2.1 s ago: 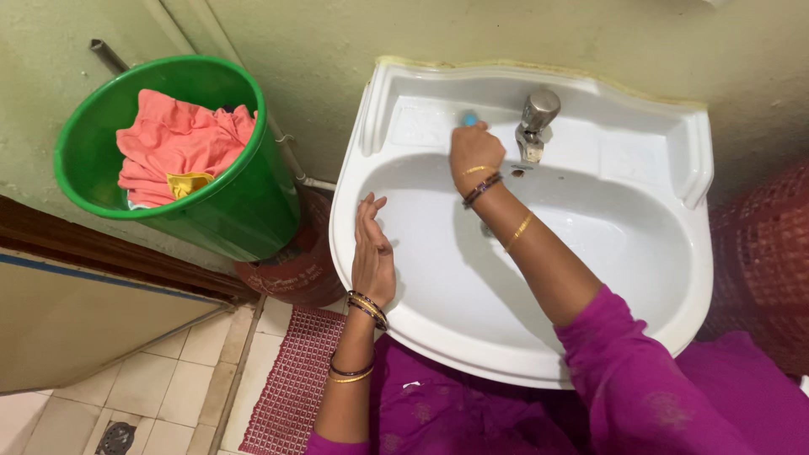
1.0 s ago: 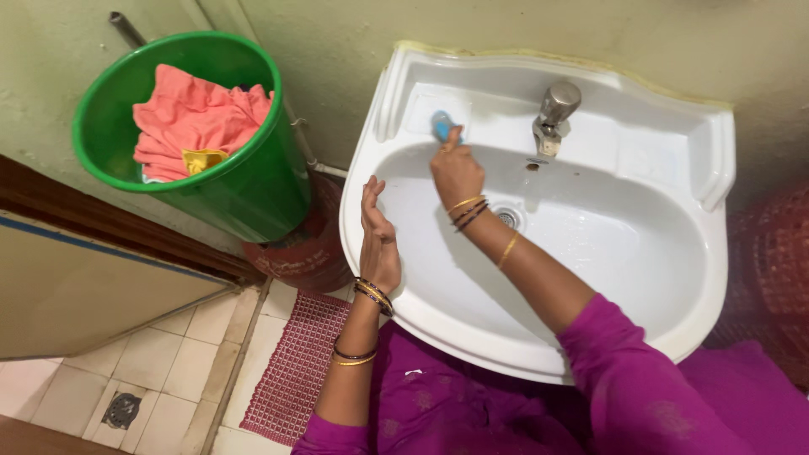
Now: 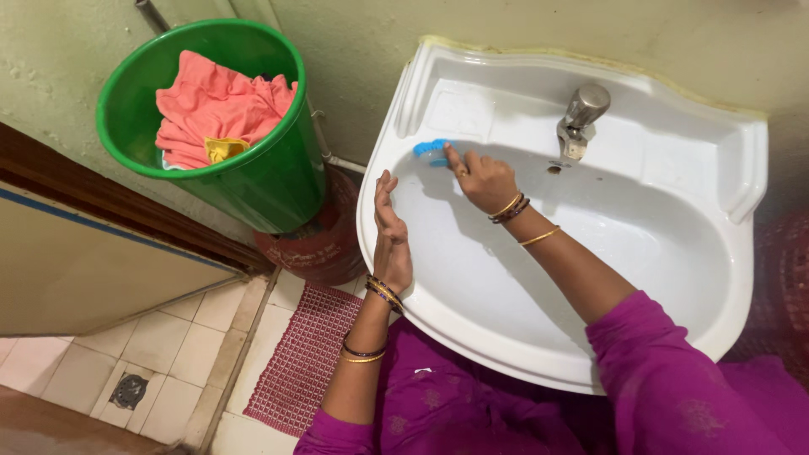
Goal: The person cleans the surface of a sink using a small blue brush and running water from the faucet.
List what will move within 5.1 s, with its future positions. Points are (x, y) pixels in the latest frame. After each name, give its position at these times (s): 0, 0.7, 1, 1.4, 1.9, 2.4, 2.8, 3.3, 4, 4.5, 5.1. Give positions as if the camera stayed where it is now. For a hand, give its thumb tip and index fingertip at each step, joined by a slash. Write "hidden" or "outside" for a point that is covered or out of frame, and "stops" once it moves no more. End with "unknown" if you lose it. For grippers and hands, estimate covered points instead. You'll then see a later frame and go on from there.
small blue scrub brush: (435, 153) (448, 165) (447, 178) (428, 184) (448, 142) (477, 151) (494, 147) (520, 163) (534, 171) (554, 194) (574, 184)
left hand: (384, 233)/(388, 176) (383, 230)/(390, 175) (369, 229)/(353, 177) (380, 219)/(361, 176) (380, 221)/(365, 176) (374, 231)/(360, 175) (375, 224)/(366, 176) (374, 230)/(367, 172) (375, 234)/(368, 177) (475, 245)/(456, 215) (548, 189)/(545, 162)
right hand: (460, 165)/(450, 147) (474, 175)/(462, 159) (468, 185)/(451, 170) (451, 185)/(439, 169) (470, 159)/(461, 137) (501, 170)/(492, 149) (519, 170)/(509, 148) (544, 184)/(534, 164) (564, 195)/(554, 175) (582, 205)/(571, 189) (605, 207)/(597, 186)

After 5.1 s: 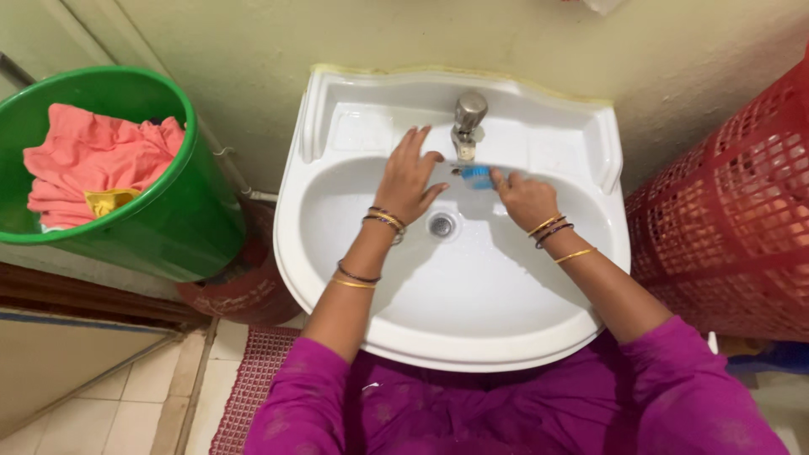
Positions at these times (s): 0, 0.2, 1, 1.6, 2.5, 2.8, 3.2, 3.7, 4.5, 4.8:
small blue scrub brush: (478, 176) (487, 199) (513, 207) (475, 171) (540, 213) (548, 214) (548, 210) (529, 178) (490, 139) (487, 141)
left hand: (448, 183)/(439, 159) (433, 176)/(421, 154) (433, 176)/(421, 155) (394, 150)/(381, 146) (397, 147)/(384, 146) stops
right hand: (507, 191)/(497, 174) (512, 200)/(500, 186) (526, 204)/(522, 194) (501, 191)/(496, 176) (555, 212)/(553, 207) (562, 212)/(568, 208) (556, 216)/(567, 207) (532, 192)/(549, 190) (501, 138)/(515, 142) (500, 140)/(525, 139)

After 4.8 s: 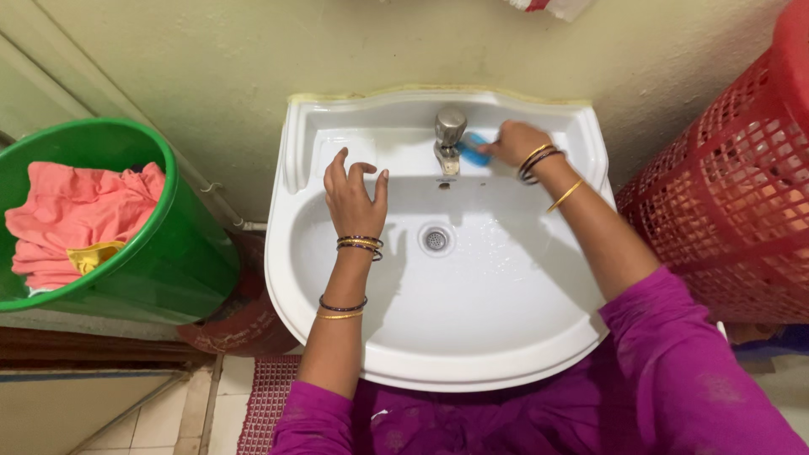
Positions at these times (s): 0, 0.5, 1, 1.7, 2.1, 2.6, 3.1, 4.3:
small blue scrub brush: (475, 149) (515, 146) (505, 143) (498, 134) (471, 148) (492, 130) (475, 148) (547, 142)
right hand: (487, 147)/(513, 144) (517, 146)/(540, 146) (504, 141)/(527, 146) (492, 146)/(517, 145) (479, 159)/(499, 153) (490, 143)/(513, 135) (478, 153)/(501, 150) (559, 153)/(551, 138)

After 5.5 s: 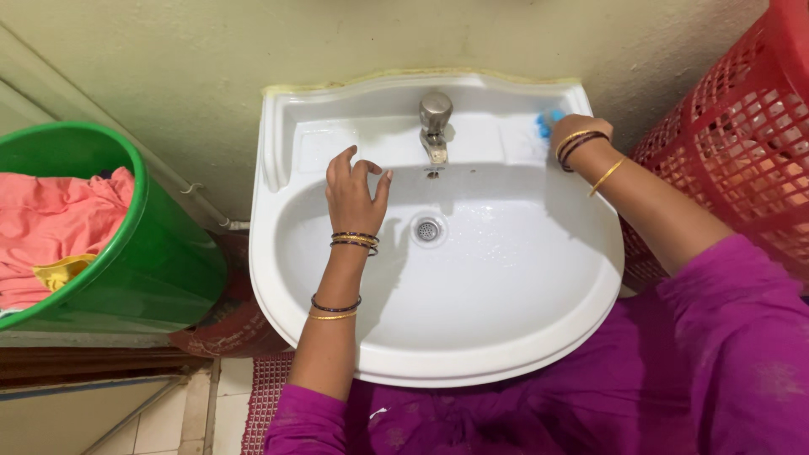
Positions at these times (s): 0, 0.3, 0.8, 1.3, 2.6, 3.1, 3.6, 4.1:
small blue scrub brush: (547, 124) (536, 122) (516, 119) (515, 115) (461, 146) (460, 127) (459, 145) (506, 132)
right hand: (569, 151)/(561, 139) (562, 152)/(559, 143) (526, 114)/(548, 113) (522, 112)/(550, 98) (477, 148)/(488, 146) (464, 132)/(476, 116) (466, 151)/(479, 136) (515, 133)/(525, 128)

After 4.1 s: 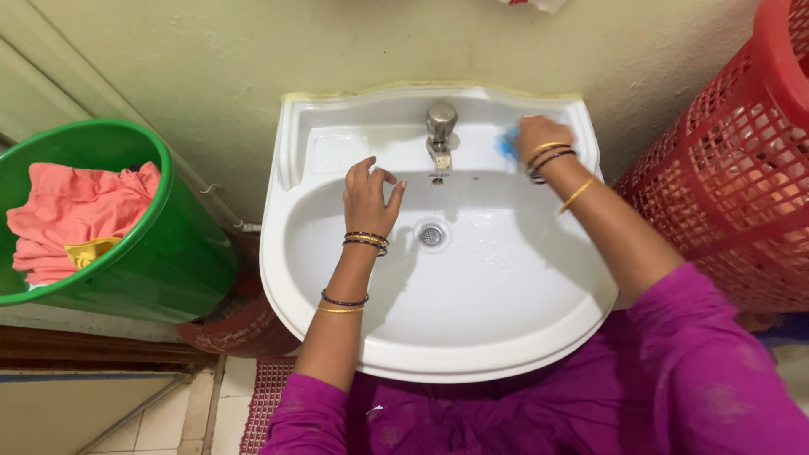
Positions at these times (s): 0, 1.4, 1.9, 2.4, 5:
small blue scrub brush: (509, 143) (413, 173) (440, 206) (447, 215) (333, 263)
left hand: (404, 185)/(391, 183) (396, 183)/(383, 182) (389, 176)/(377, 178) (388, 172)/(375, 175) (364, 163)/(355, 169)
right hand: (518, 144)/(527, 140) (420, 199)/(428, 186) (459, 212)/(464, 203) (453, 216)/(474, 225) (381, 270)/(386, 270)

